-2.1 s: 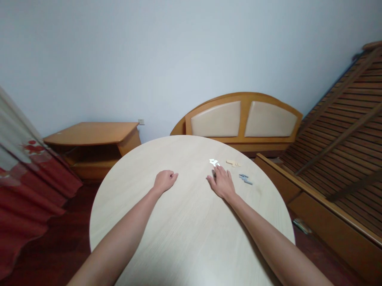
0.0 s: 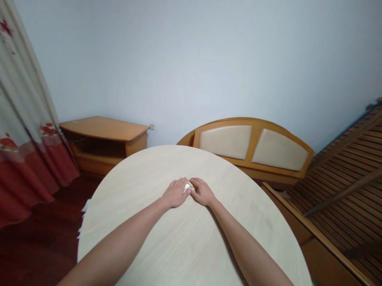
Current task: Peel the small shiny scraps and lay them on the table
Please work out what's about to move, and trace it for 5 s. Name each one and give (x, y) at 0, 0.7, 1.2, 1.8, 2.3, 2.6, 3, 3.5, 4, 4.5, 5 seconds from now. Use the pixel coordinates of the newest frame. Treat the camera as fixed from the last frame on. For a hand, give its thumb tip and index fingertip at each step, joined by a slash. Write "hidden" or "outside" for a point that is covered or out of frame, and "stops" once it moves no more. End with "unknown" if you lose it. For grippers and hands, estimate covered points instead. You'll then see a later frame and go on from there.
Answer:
pile of small shiny scraps: (189, 188) (195, 194) (193, 194) (193, 194) (189, 194) (186, 193) (185, 198) (188, 198) (167, 183) (150, 170) (150, 170)
left hand: (190, 190)/(189, 180) (191, 198)/(192, 187) (193, 199)/(193, 185) (189, 195)/(193, 190) (182, 193)/(190, 188) (185, 185)/(190, 187) (186, 180)/(188, 175) (194, 196)/(196, 192) (162, 170)/(161, 168) (183, 188)/(181, 184) (185, 191)/(180, 197)
right hand: (188, 189)/(187, 182) (205, 184)/(200, 184) (202, 194)/(194, 189) (200, 195)/(191, 187) (189, 199)/(187, 184) (187, 194)/(183, 185) (194, 178)/(189, 177) (209, 184)/(203, 186) (203, 186)/(199, 190) (197, 186)/(197, 190) (196, 192)/(199, 199)

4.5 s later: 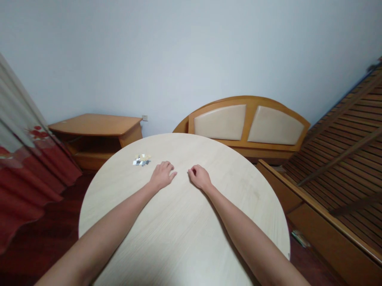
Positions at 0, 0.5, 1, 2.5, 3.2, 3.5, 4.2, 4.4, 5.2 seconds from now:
pile of small shiny scraps: (141, 160) (141, 160) (147, 159) (179, 155) stops
left hand: (176, 173)/(173, 170) (177, 175)/(173, 181) (152, 156)/(144, 150) (179, 160)/(170, 151) (183, 163)/(178, 154) (180, 162)/(177, 156) (180, 165)/(176, 159) (181, 165)/(177, 158) (174, 173)/(175, 174)
right hand: (189, 170)/(190, 173) (188, 174)/(192, 181) (189, 174)/(192, 180) (187, 173)/(190, 178) (187, 173)/(191, 179) (187, 173)/(191, 179) (187, 173)/(191, 179) (187, 173)/(191, 179) (185, 171)/(187, 174)

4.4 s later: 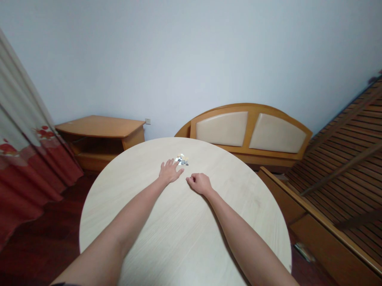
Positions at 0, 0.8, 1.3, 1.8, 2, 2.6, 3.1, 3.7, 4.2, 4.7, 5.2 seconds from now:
left hand: (183, 169)/(178, 162) (175, 177)/(177, 178) (180, 178)/(180, 178) (180, 175)/(181, 178) (180, 175)/(182, 177) (179, 175)/(182, 172) (178, 175)/(180, 175) (177, 174)/(179, 175) (180, 174)/(179, 176) stops
right hand: (188, 178)/(192, 183) (186, 176)/(188, 179) (180, 179)/(179, 180) (182, 176)/(180, 178) (182, 175)/(180, 177) (181, 176)/(180, 177) (181, 177)/(180, 179) (183, 176)/(181, 177) stops

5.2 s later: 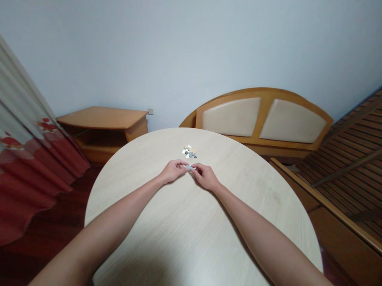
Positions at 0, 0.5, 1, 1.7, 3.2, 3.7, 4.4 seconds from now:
left hand: (190, 171)/(189, 167) (191, 171)/(189, 168) (190, 170)/(189, 173) (189, 173)/(183, 180) (191, 172)/(189, 172) (190, 172)/(187, 174) (190, 172)/(186, 179)

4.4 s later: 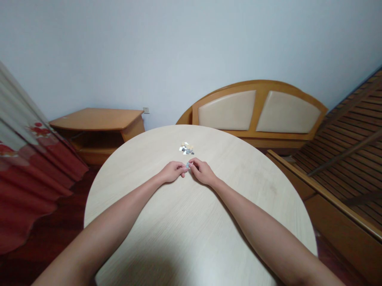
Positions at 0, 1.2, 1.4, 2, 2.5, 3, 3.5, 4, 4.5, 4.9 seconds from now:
small grey scrap: (187, 167) (188, 166) (188, 165) (188, 165) (188, 166) (180, 165) (170, 164) (170, 165) (172, 162) (175, 161)
left hand: (188, 169)/(184, 176) (187, 169)/(184, 175) (187, 169)/(184, 175) (188, 169)/(185, 175) (188, 169)/(185, 175) (179, 168)/(177, 174) (170, 166)/(165, 171) (169, 165)/(164, 169) (172, 164)/(169, 163) (176, 162)/(178, 161)
right hand: (190, 165)/(188, 165) (189, 167)/(188, 169) (190, 167)/(188, 169) (189, 166)/(188, 170) (189, 166)/(188, 170) (189, 166)/(187, 167) (190, 166)/(188, 168) (183, 164)/(182, 157) (194, 170)/(192, 168) (199, 164)/(198, 161)

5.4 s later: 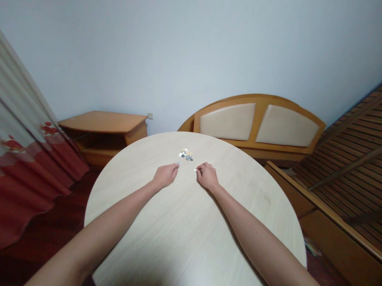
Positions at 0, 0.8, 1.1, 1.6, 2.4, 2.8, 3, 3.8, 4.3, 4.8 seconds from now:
small white scrap: (195, 170) (186, 174) stops
left hand: (177, 170)/(179, 167) (185, 175)/(184, 179) (184, 176)/(183, 180) (184, 175)/(183, 178) (185, 176)/(183, 177) stops
right hand: (198, 170)/(197, 172) (186, 175)/(185, 174) (185, 175)/(185, 176) (189, 173)/(187, 174) (186, 175)/(186, 175) (187, 175)/(187, 175) (188, 175)/(188, 175) (189, 177)/(187, 177) (188, 177)/(188, 177) (187, 176)/(186, 174)

